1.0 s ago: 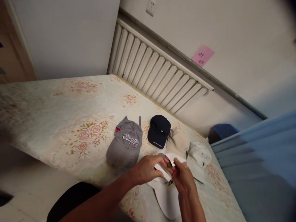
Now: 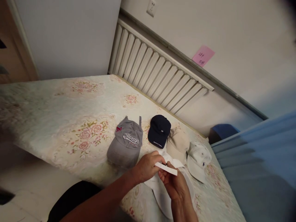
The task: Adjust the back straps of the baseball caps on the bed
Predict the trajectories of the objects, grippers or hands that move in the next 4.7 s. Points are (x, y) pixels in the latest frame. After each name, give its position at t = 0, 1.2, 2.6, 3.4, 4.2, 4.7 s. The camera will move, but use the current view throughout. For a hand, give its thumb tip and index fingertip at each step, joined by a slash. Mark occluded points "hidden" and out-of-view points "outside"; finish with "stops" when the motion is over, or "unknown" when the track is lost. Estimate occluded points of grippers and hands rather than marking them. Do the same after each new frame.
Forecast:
left hand: (159, 166)/(165, 166) (165, 167)/(164, 163) (160, 165)/(157, 166) (159, 166)/(156, 167) (163, 167)/(159, 170) (162, 167)/(160, 169)
right hand: (166, 162)/(167, 162) (171, 166)/(170, 169) (172, 165)/(175, 166) (172, 165)/(174, 165) (170, 164)/(171, 166) (169, 165)/(169, 167)

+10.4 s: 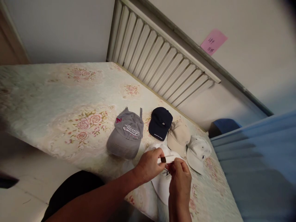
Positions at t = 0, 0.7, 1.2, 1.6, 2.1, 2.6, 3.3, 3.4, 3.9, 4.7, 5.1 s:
white baseball cap with CK logo: (165, 175) (163, 174) (168, 169) (176, 174) (214, 196) (232, 219) outside outside outside outside outside
left hand: (162, 163)/(163, 160) (164, 164)/(163, 153) unknown
right hand: (175, 159)/(172, 162) (173, 155)/(172, 154) (184, 156)/(184, 154) (195, 164)/(194, 160) (255, 201)/(238, 183) outside/(251, 202) outside/(256, 207) outside/(255, 207) outside/(259, 210) outside/(248, 207) outside/(250, 208)

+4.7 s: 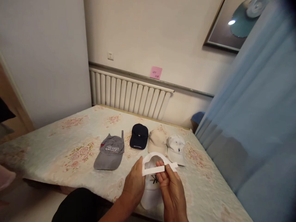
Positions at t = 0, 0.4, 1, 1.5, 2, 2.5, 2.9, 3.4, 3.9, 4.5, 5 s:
white baseball cap with CK logo: (153, 176) (152, 176) (154, 176) (150, 178) (148, 179) (147, 180) (146, 182) (146, 183) (144, 183) (142, 186) (142, 187)
left hand: (142, 169)/(141, 157) (144, 170)/(142, 158) (146, 168)/(142, 156) (141, 170)/(143, 161) (145, 177)/(148, 173) (142, 177)/(147, 171) (140, 178)/(145, 172) (141, 177)/(142, 174) (140, 178)/(139, 177) (137, 182)/(137, 180) (137, 177)/(136, 179)
right hand: (166, 164)/(167, 162) (165, 164)/(166, 162) (161, 166)/(159, 165) (157, 167)/(154, 167) (152, 170)/(151, 177) (149, 172)/(147, 179) (146, 173)/(145, 180) (153, 170)/(153, 170) (143, 172)/(144, 178) (143, 179)/(145, 180) (141, 177)/(145, 180)

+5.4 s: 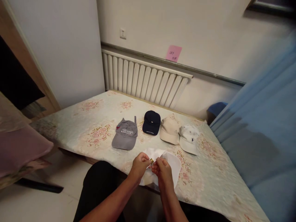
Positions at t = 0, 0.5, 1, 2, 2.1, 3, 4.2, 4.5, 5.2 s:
white baseball cap with CK logo: (157, 168) (159, 167) (160, 167) (156, 153) (156, 153) (154, 153) (160, 150) stops
left hand: (153, 160)/(149, 160) (152, 161)/(148, 162) (151, 163)/(147, 163) (148, 167)/(146, 163) (148, 166)/(146, 163) (148, 161)/(148, 161) (152, 159)/(156, 154) (152, 158)/(153, 152) (157, 161)/(161, 155)
right hand: (157, 157)/(156, 161) (152, 160)/(152, 165) (151, 159)/(149, 162) (168, 150)/(164, 147) (168, 151)/(164, 147) (164, 154)/(162, 148) (167, 154)/(164, 145) (166, 155)/(163, 147) (167, 155)/(171, 149)

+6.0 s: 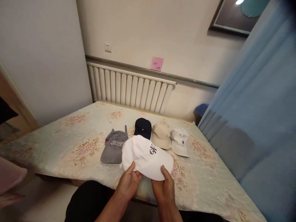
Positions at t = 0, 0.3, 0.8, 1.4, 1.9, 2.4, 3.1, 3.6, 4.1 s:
white baseball cap with CK logo: (146, 157) (145, 157) (144, 158) (147, 172) (146, 175) (148, 176) (150, 176) (153, 178) (154, 179)
left hand: (137, 161)/(138, 156) (138, 161)/(140, 154) (138, 162)/(139, 156) (136, 164)/(141, 162) (134, 165)/(145, 166) (138, 170)/(143, 165) (133, 167)/(147, 169) (140, 165)/(156, 169) (145, 166)/(158, 172)
right hand: (164, 164)/(162, 155) (157, 169)/(159, 158) (163, 166)/(162, 159) (163, 169)/(160, 165) (162, 170)/(160, 167) (162, 175)/(158, 165) (164, 173)/(159, 167) (168, 175)/(162, 171) (169, 177)/(165, 171)

